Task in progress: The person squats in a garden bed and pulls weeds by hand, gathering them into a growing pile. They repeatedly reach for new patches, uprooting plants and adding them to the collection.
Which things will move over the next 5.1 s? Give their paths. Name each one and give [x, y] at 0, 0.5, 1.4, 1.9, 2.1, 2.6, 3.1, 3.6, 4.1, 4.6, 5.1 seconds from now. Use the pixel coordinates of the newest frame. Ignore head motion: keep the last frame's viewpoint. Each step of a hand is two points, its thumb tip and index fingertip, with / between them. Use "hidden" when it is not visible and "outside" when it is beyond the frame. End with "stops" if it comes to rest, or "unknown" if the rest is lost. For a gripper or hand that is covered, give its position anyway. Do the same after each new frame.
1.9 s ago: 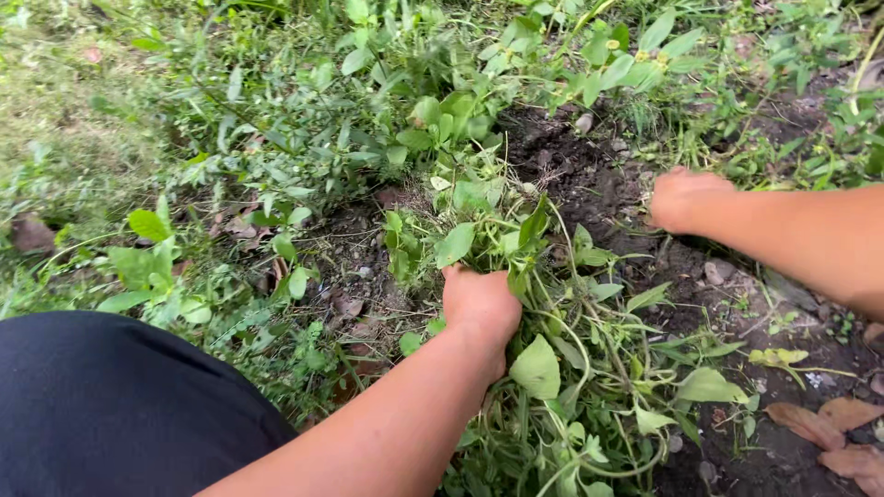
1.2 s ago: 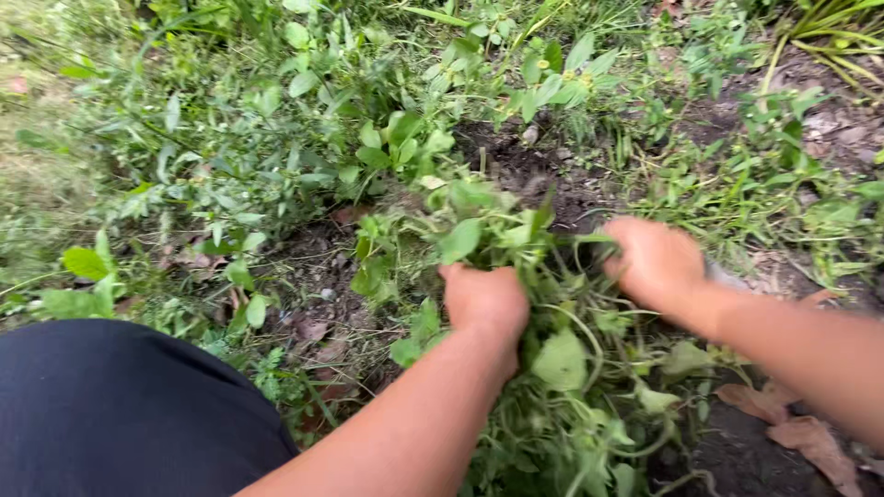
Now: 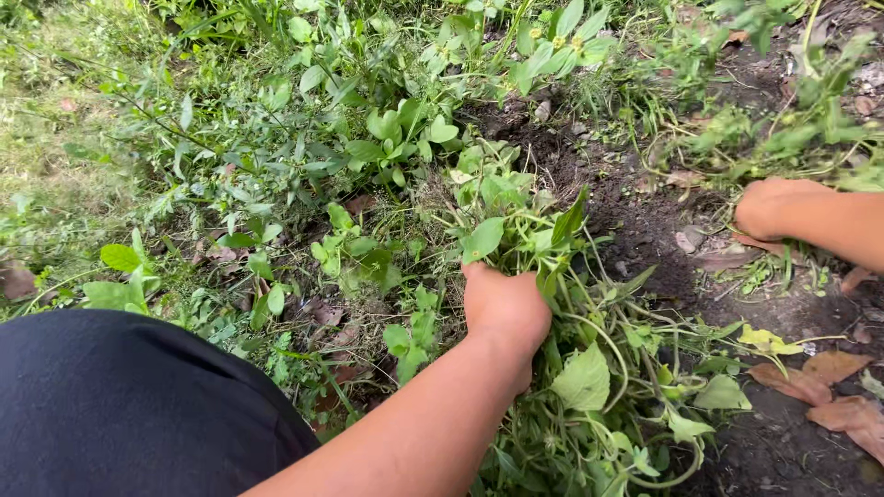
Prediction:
bunch of thin small-leaved weeds: hidden hidden hidden hidden hidden hidden hidden hidden [699, 103] [674, 111] [677, 231]
left hand: [544, 268]/[489, 265] [559, 261]/[518, 256] unknown
right hand: [757, 227]/[769, 224] [692, 283]/[714, 292] unknown

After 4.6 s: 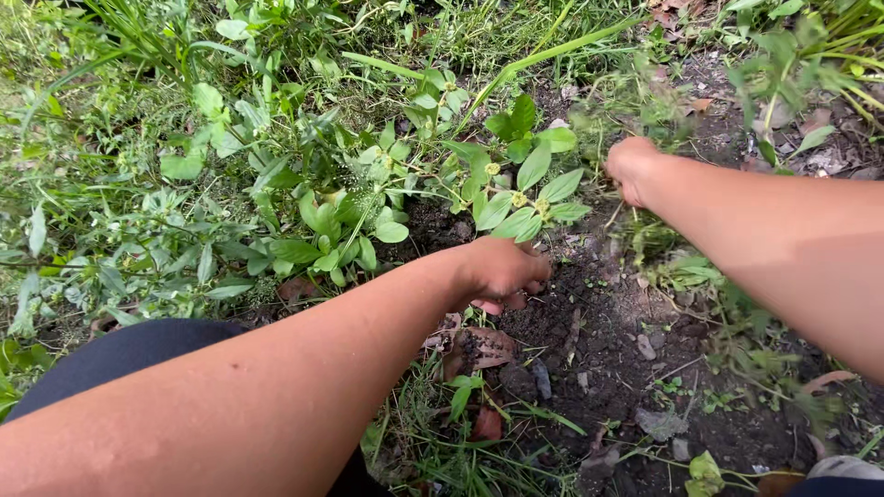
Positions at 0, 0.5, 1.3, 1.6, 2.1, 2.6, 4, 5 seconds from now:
bunch of thin small-leaved weeds: [642, 179] [650, 349] [505, 290] [526, 308] [532, 320] [541, 320] [586, 306] [619, 331]
left hand: [549, 270]/[544, 276] [569, 217]/[564, 220] [507, 255]/[499, 254] [533, 261]/[527, 265] [540, 244]/[533, 248] [552, 244]/[549, 251] [599, 260]/[608, 270] [557, 231]/[598, 255]
right hand: [610, 154]/[604, 164] [555, 304]/[556, 290] [633, 253]/[628, 253] [605, 276]/[602, 286] [750, 303]/[767, 316] [781, 294]/[789, 308] [745, 222]/[778, 218] [625, 344]/[585, 293]

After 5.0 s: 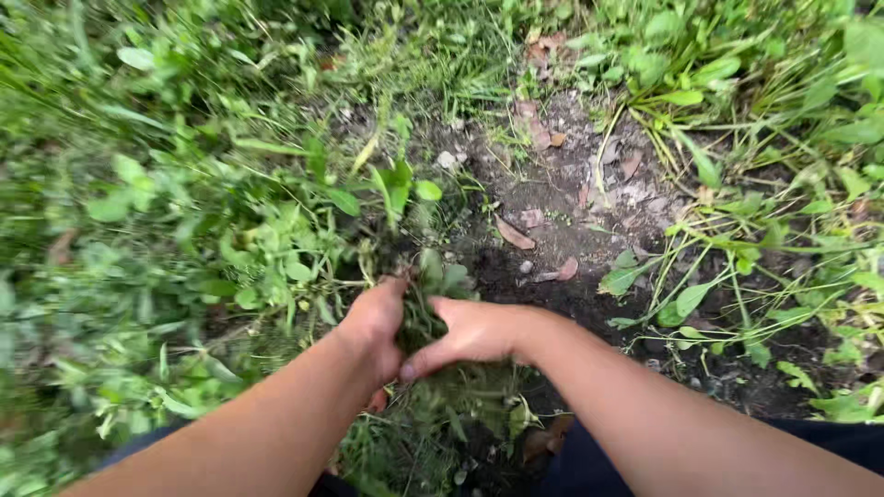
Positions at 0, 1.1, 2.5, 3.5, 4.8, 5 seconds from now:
long grass clump with roots: hidden hidden hidden outside [70, 106] [73, 170]

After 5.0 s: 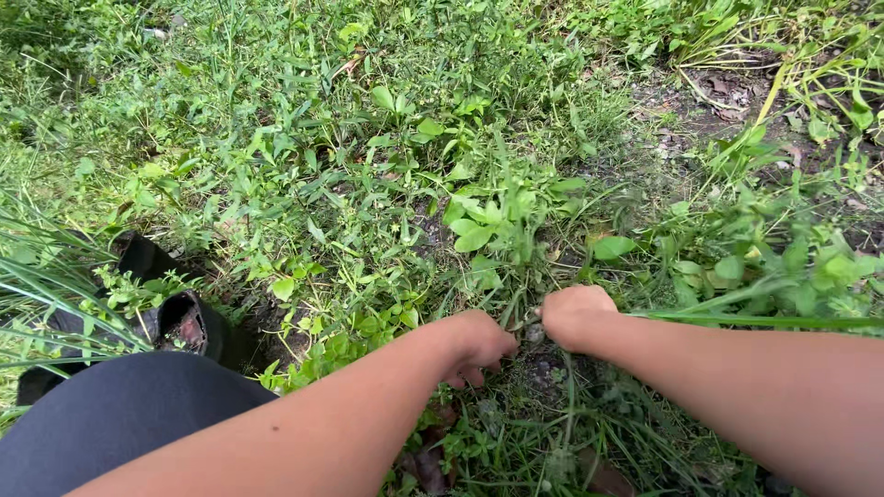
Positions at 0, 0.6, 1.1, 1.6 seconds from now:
long grass clump with roots: [663, 315] [601, 379] [624, 405] [747, 210]
left hand: [515, 349]/[505, 354] [507, 346]/[493, 362] [522, 334]/[512, 346] [521, 291]/[514, 297]
right hand: [544, 317]/[559, 321] [552, 337]/[570, 347] [546, 333]/[558, 346] [721, 177]/[708, 193]

